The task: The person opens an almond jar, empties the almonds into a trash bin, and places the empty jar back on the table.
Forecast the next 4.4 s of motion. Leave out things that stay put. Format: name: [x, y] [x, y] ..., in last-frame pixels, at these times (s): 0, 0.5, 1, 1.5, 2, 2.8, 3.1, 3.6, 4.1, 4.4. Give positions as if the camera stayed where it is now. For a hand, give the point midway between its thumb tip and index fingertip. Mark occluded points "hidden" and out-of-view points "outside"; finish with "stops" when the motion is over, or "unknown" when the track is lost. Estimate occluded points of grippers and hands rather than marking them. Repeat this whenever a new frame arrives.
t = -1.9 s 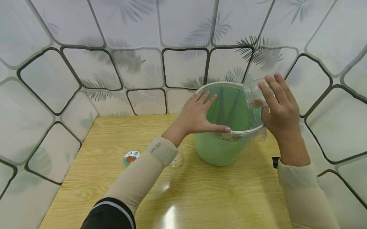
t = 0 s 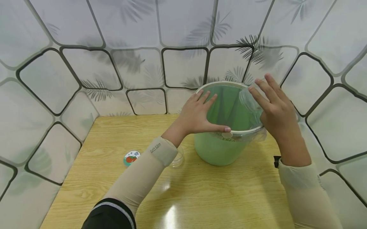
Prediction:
clear plastic almond jar: [257, 96] [257, 97] [258, 96] [258, 96] [260, 95] [261, 93] [266, 94] [265, 94] [265, 94] [263, 97]

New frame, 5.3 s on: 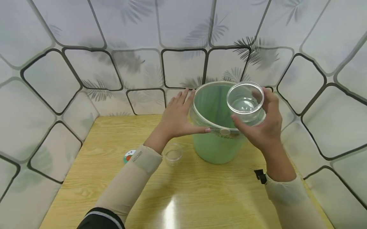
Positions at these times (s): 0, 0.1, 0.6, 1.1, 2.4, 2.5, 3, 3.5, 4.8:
clear plastic almond jar: [247, 102] [244, 103] [231, 108] [212, 116] [184, 157] [184, 158] [183, 165] stops
left hand: [201, 108] [198, 110] [186, 119] [176, 127] [159, 139] unknown
right hand: [246, 103] [243, 104] [234, 108] [213, 117] [184, 153] [183, 155] [181, 163] [182, 168] [182, 167]

